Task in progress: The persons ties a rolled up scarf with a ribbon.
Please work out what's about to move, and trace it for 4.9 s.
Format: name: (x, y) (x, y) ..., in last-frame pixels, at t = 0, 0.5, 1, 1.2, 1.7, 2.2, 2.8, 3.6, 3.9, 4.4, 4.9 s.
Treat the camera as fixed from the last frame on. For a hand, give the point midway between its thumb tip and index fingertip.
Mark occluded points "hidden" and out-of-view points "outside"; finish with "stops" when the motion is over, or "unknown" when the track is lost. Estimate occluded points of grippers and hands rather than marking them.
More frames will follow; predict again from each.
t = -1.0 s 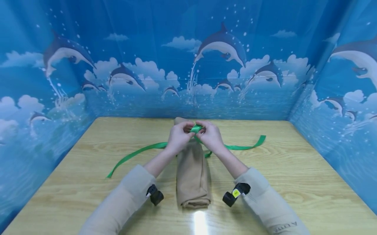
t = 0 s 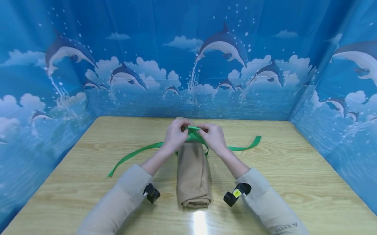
green satin ribbon: (193, 135) (192, 135) (192, 137) (193, 137) (193, 140) (192, 142) (192, 142) (190, 143) (190, 143) stops
left hand: (189, 127) (179, 126) (173, 130) (169, 132) (160, 136) (147, 138) (137, 137) (125, 136) (120, 136) (111, 136) (104, 138)
right hand: (197, 128) (203, 127) (210, 127) (213, 128) (219, 130) (224, 133) (235, 136) (249, 136) (255, 135) (265, 135) (275, 135)

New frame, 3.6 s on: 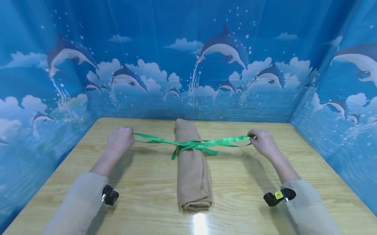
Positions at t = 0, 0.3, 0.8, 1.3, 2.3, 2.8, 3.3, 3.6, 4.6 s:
left hand: (126, 138) (121, 137) (111, 137) (105, 140) (99, 145) (98, 147) (100, 150) (98, 151) (94, 152)
right hand: (250, 137) (256, 137) (266, 137) (276, 137) (284, 145) (286, 146) (284, 151) (287, 152) (294, 156)

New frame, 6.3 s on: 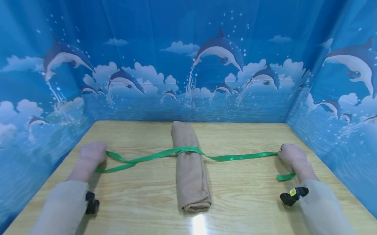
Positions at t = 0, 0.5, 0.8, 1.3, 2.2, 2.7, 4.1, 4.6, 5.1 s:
right hand: (281, 154) (250, 146) (229, 152) (209, 159) (216, 151) (224, 149) (227, 142) (227, 139) (227, 131)

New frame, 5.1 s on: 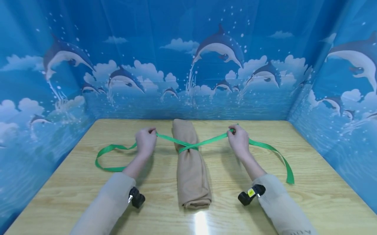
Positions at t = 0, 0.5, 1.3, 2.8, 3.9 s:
left hand: (155, 129) (156, 127) (157, 126) (171, 125) (188, 120)
right hand: (228, 129) (229, 128) (231, 125) (220, 126) (194, 125)

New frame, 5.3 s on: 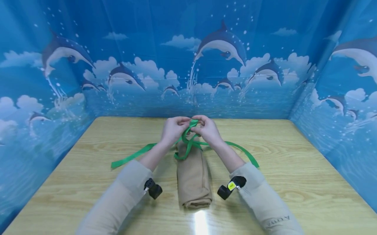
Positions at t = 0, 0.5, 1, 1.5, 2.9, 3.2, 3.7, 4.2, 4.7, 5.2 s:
right hand: (191, 122) (192, 122) (194, 122) (194, 122) (196, 130) (196, 134) (196, 136) (195, 134) (193, 135) (192, 140)

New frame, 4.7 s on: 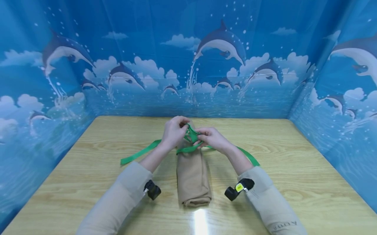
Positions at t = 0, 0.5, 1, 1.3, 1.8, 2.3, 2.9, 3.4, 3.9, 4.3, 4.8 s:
left hand: (188, 123) (189, 123) (188, 125) (188, 128) (188, 130) (186, 129) (183, 128) (180, 131) (175, 133) (172, 133) (170, 132)
right hand: (193, 134) (191, 139) (192, 133) (191, 129) (192, 133) (195, 129) (202, 128) (206, 131) (215, 128) (222, 125) (230, 126)

